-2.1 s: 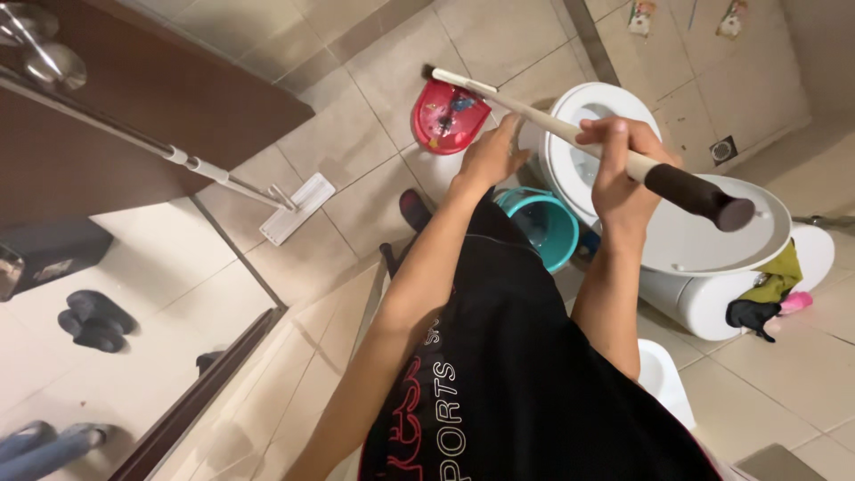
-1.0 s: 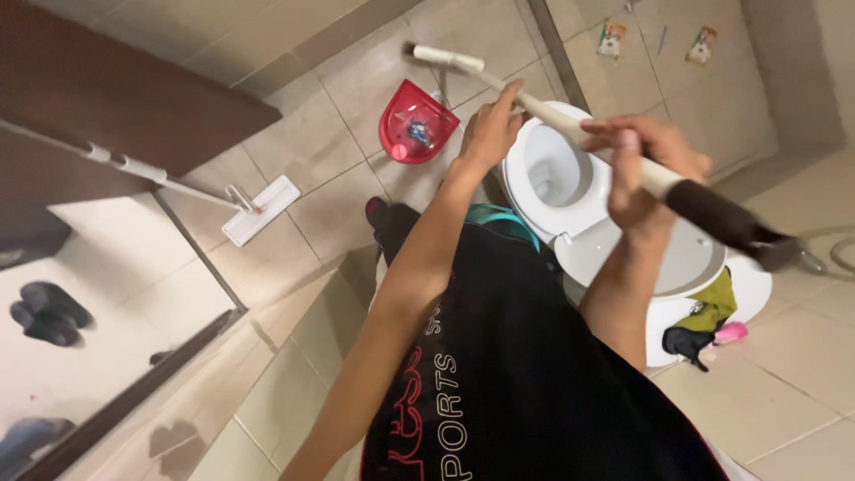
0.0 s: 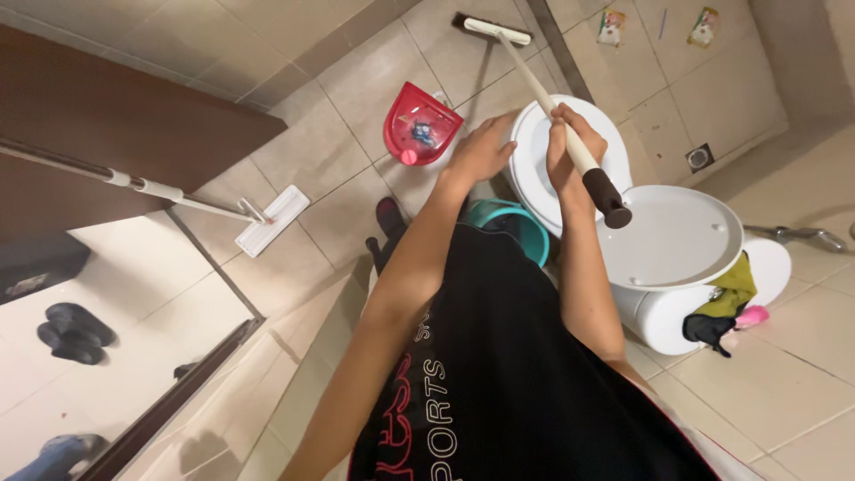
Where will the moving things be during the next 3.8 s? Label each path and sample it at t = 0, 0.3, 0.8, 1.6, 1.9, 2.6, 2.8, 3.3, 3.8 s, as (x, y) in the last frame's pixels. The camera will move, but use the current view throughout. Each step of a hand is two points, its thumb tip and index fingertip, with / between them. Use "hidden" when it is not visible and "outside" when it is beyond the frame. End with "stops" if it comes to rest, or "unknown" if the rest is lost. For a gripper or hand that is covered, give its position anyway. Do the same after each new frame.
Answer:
cream broom with dark brown grip: (545, 99) (520, 118) (529, 160) (560, 133) (566, 120) (562, 132) (551, 154) (542, 138) (541, 129)
left hand: (517, 142)/(512, 108) (495, 166)/(484, 139) (498, 175)/(479, 124) (558, 146)/(562, 90) (569, 141)/(573, 95) (558, 149)/(554, 106) (542, 166)/(547, 127) (547, 138)/(547, 112) (548, 130)/(542, 93)
right hand: (559, 121)/(556, 109) (538, 126)/(536, 118) (568, 154)/(547, 154) (586, 141)/(576, 130) (575, 131)/(560, 120) (597, 154)/(575, 133) (584, 170)/(564, 145) (568, 164)/(554, 141) (537, 149)/(527, 125)

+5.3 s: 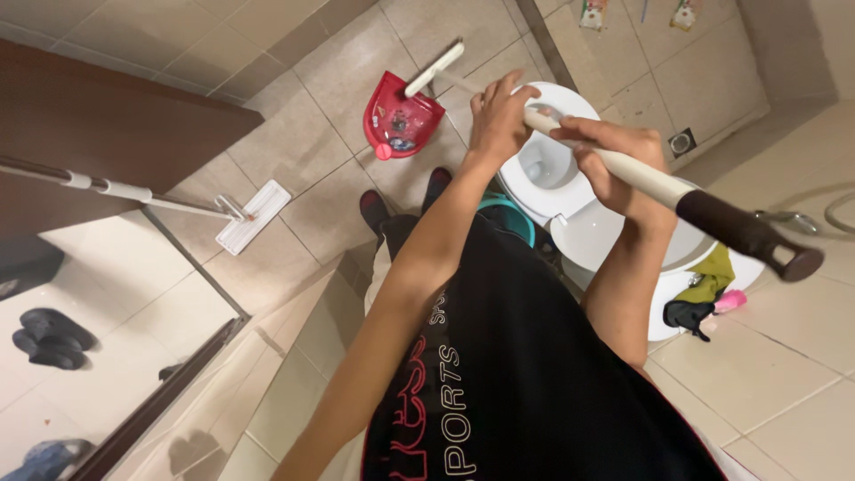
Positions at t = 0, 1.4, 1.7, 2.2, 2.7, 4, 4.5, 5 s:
cream broom with dark brown grip: (548, 124) (492, 178) (496, 154) (507, 114) (521, 124) (546, 119) (522, 120) (534, 140)
left hand: (540, 113)/(537, 94) (479, 173)/(467, 151) (505, 140)/(485, 120) (521, 126)/(503, 79) (523, 134)/(503, 97) (538, 120)/(527, 103) (523, 130)/(508, 95) (492, 146)/(467, 94)
right hand: (580, 147)/(567, 123) (496, 214)/(485, 193) (493, 203)/(487, 180) (495, 149)/(481, 125) (528, 162)/(506, 141) (573, 157)/(556, 138) (543, 156)/(521, 133) (555, 142)/(539, 141)

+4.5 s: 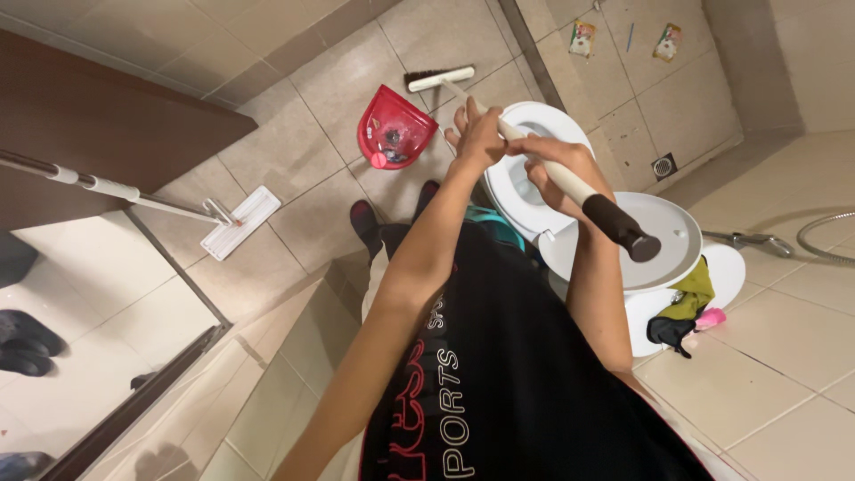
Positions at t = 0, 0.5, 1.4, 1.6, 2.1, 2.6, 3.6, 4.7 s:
cream broom with dark brown grip: (516, 135) (528, 152) (497, 116) (496, 124) (478, 160) (510, 141) (477, 169) (493, 143)
red long-handled dustpan: (395, 130) (395, 130) (388, 133) (388, 136) (387, 138) (382, 140) (380, 148) (362, 154)
left hand: (516, 146)/(503, 112) (486, 160)/(463, 109) (390, 166)/(384, 164) (396, 174)/(385, 170) (389, 177)/(390, 174) (389, 183)/(385, 175) (379, 190)/(375, 176) (354, 192)/(341, 180)
right hand: (536, 169)/(516, 146) (548, 154)/(533, 153) (507, 122)/(509, 121) (507, 126)/(503, 123) (488, 161)/(481, 154) (535, 140)/(536, 123) (487, 171)/(483, 162) (504, 147)/(502, 138)

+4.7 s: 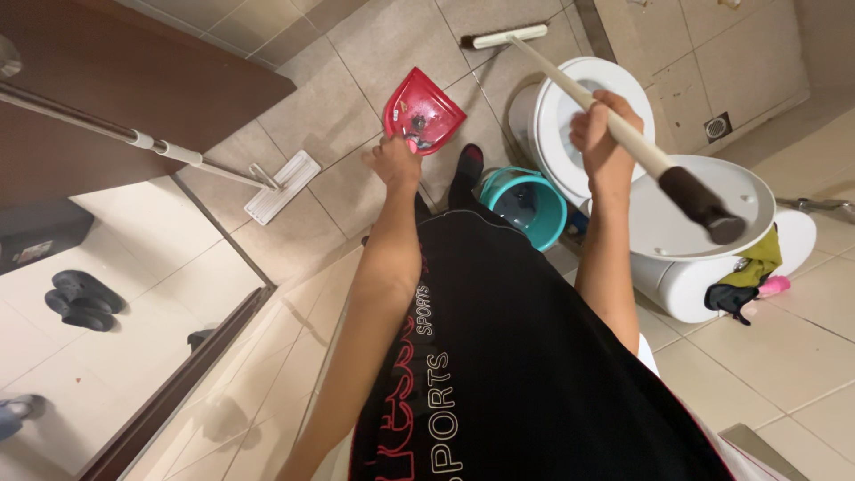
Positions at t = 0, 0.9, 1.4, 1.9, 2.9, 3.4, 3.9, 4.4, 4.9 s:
cream broom with dark brown grip: (585, 100) (557, 147) (591, 121) (562, 116) (593, 107) (551, 123) (567, 117) (617, 107) (671, 97)
red long-handled dustpan: (421, 114) (417, 117) (417, 116) (411, 115) (413, 117) (414, 114) (423, 112) (440, 106) (478, 71)
left hand: (416, 154)/(403, 141) (413, 169)/(401, 150) (416, 159)/(404, 137) (415, 156)/(401, 132) (418, 153)/(405, 131) (421, 152)/(406, 132) (429, 148)/(415, 130) (439, 127)/(430, 101) (471, 82)/(459, 62)
right hand: (600, 104)/(594, 95) (580, 141)/(557, 141) (637, 119)/(620, 113) (573, 118)/(560, 111) (621, 109)/(607, 102) (561, 123)/(545, 124) (570, 112)/(559, 114) (626, 84)/(616, 94) (663, 70)/(659, 83)

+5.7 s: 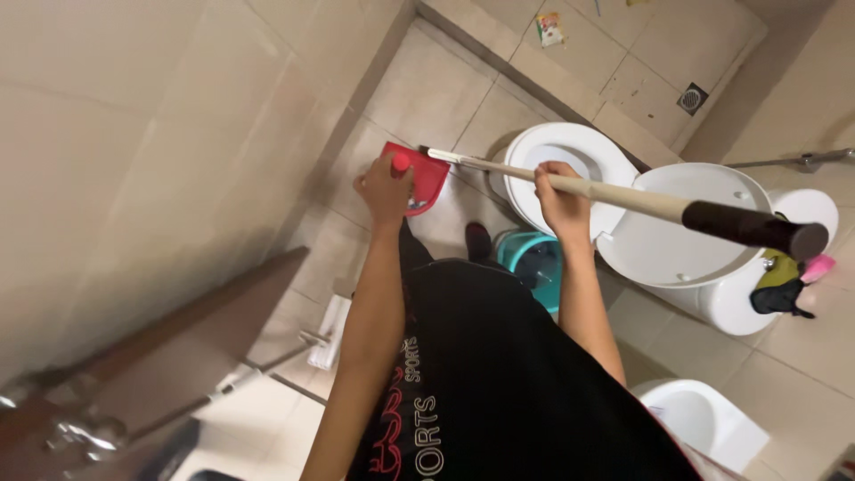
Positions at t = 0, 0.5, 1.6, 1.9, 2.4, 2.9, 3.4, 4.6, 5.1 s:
cream broom with dark brown grip: (561, 183) (557, 181) (698, 10) outside outside outside outside outside outside
red long-handled dustpan: (415, 178) (411, 119) outside outside outside outside outside outside outside
left hand: (411, 167)/(395, 154) (399, 117)/(390, 93) outside outside outside outside outside outside outside
right hand: (536, 172)/(538, 172) (576, 172)/(572, 176) outside outside outside outside outside outside outside

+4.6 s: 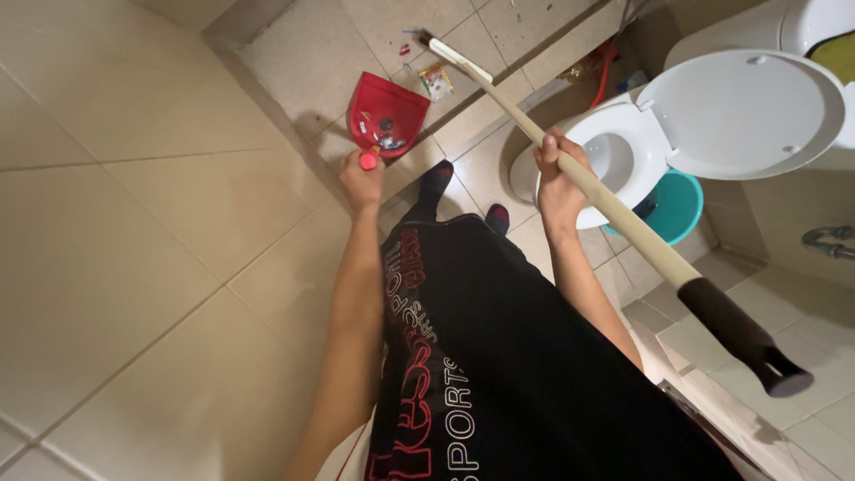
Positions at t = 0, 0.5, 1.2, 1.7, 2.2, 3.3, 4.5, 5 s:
cream broom with dark brown grip: (561, 159) (565, 152) (606, 134) (591, 114) (572, 128) (588, 104) (634, 143) (640, 194)
left hand: (379, 154)/(364, 146) (524, 148)/(524, 95) (587, 103)/(597, 101) (562, 168)/(576, 154) (553, 175)/(563, 154) (577, 154)/(576, 115) (627, 148)/(608, 121) (637, 182)/(610, 161)
right hand: (548, 142)/(550, 138) (557, 136)/(552, 130) (648, 213)/(647, 200) (564, 193)/(590, 163) (538, 201)/(563, 180) (573, 171)/(576, 172) (649, 224)/(657, 218) (668, 283)/(680, 275)

